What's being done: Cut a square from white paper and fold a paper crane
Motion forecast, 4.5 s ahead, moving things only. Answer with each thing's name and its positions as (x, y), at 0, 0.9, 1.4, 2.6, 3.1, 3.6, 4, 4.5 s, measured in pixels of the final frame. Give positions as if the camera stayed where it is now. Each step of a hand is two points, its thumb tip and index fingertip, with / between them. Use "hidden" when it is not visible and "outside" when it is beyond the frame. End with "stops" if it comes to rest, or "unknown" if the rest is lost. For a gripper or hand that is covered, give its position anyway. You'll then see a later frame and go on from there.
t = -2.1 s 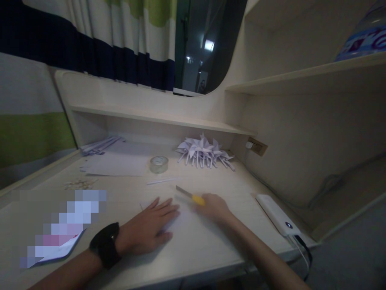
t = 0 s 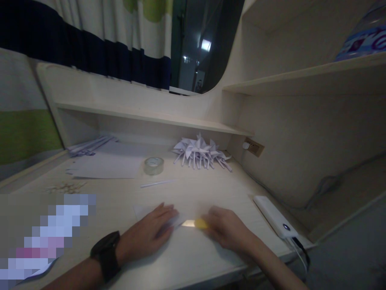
yellow utility knife: (204, 224) (198, 222) (197, 220) (197, 216) (196, 215) (197, 215) (198, 216) (200, 218)
left hand: (170, 229)/(180, 216) (172, 227)/(180, 217) (171, 225)/(180, 216) (171, 229)/(182, 214) (171, 233)/(181, 211) (170, 235)/(177, 207) stops
right hand: (208, 230)/(206, 227) (211, 229)/(196, 224) (207, 226)/(196, 221) (205, 219)/(197, 219) (204, 220)/(196, 220) (204, 220)/(193, 216) (205, 223)/(193, 215) (208, 223)/(196, 214)

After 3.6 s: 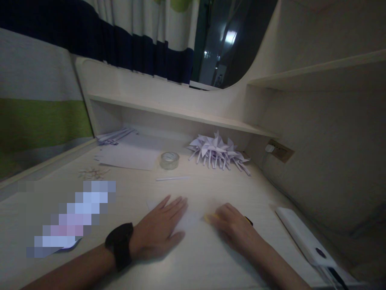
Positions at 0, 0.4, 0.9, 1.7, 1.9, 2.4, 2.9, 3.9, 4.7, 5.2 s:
yellow utility knife: (211, 218) (212, 220) (214, 222) (231, 219) (232, 217) (232, 225) (217, 231) (206, 215) (203, 221) (205, 225)
folded white paper triangle: (180, 216) (180, 216) (180, 217) (171, 225) (166, 226) (171, 191) (175, 193) (174, 213) (182, 216) (183, 218)
left hand: (182, 234)/(191, 207) (182, 234)/(190, 206) (182, 233)/(190, 205) (178, 231)/(178, 209) (177, 219)/(175, 208) (172, 185)/(173, 185) (171, 187)/(169, 186) (177, 236)/(175, 235) (182, 220)/(189, 204) (182, 221)/(189, 204)
right hand: (219, 225)/(207, 219) (219, 228)/(207, 218) (222, 229)/(210, 217) (239, 229)/(226, 213) (241, 229)/(227, 213) (233, 217)/(225, 205) (214, 225)/(206, 209) (210, 219)/(204, 217) (207, 223)/(201, 220) (211, 228)/(203, 223)

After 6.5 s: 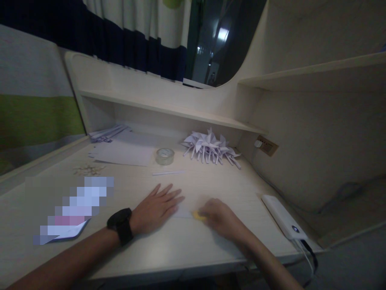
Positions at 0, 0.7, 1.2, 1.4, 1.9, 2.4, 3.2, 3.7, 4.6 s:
yellow utility knife: (200, 217) (198, 216) (196, 215) (199, 216) (219, 202) (226, 189) (234, 191) (234, 191) (230, 186)
folded white paper triangle: (180, 209) (178, 209) (177, 209) (175, 208) (171, 204) (172, 204) (178, 191) (183, 189) (173, 190)
right hand: (206, 218)/(198, 214) (200, 218)/(195, 214) (199, 217)/(195, 217) (200, 217)/(196, 217) (219, 204)/(214, 202) (225, 190)/(222, 186) (187, 197)/(185, 186) (203, 190)/(198, 186) (223, 180)/(223, 174)

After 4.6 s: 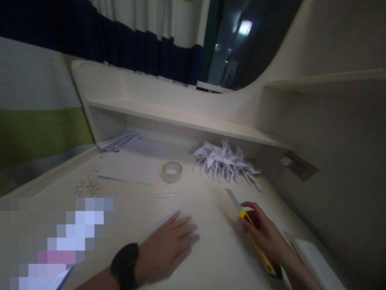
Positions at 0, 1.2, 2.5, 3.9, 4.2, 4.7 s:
yellow utility knife: (252, 231) (234, 216) (252, 241) (252, 241) (253, 242) (254, 248)
left hand: (189, 250)/(203, 241) (202, 226)/(201, 231) (193, 250)/(206, 235) stops
right hand: (241, 218)/(241, 207) (232, 227)/(223, 213) (227, 234)/(223, 235) (226, 236)/(224, 237) (226, 238)/(225, 238) (227, 240)/(224, 242)

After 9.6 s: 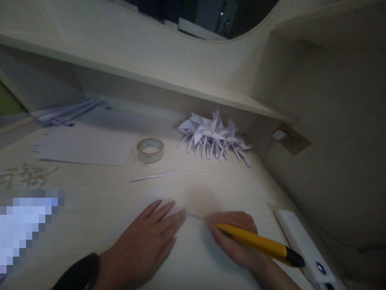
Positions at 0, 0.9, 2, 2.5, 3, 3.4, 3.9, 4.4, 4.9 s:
yellow utility knife: (245, 237) (245, 236) (245, 240) (244, 238) (248, 216) (248, 204) (247, 206) (243, 211) (242, 225)
folded white paper triangle: (154, 208) (155, 208) (155, 208) (155, 209) (155, 210) (160, 217) (161, 241) (156, 243) (157, 238)
left hand: (174, 237)/(190, 219) (173, 238)/(191, 220) (172, 238)/(191, 220) (173, 239)/(191, 221) (174, 238)/(191, 221) (180, 227)/(189, 212) (144, 238)/(165, 220) (164, 258)/(178, 236) (167, 258)/(188, 240)
right hand: (214, 223)/(209, 229) (214, 223)/(209, 228) (213, 230)/(208, 227) (212, 229)/(206, 230) (220, 209)/(220, 208) (230, 197)/(230, 194) (229, 198)/(230, 196) (222, 205)/(222, 201) (213, 228)/(208, 227)

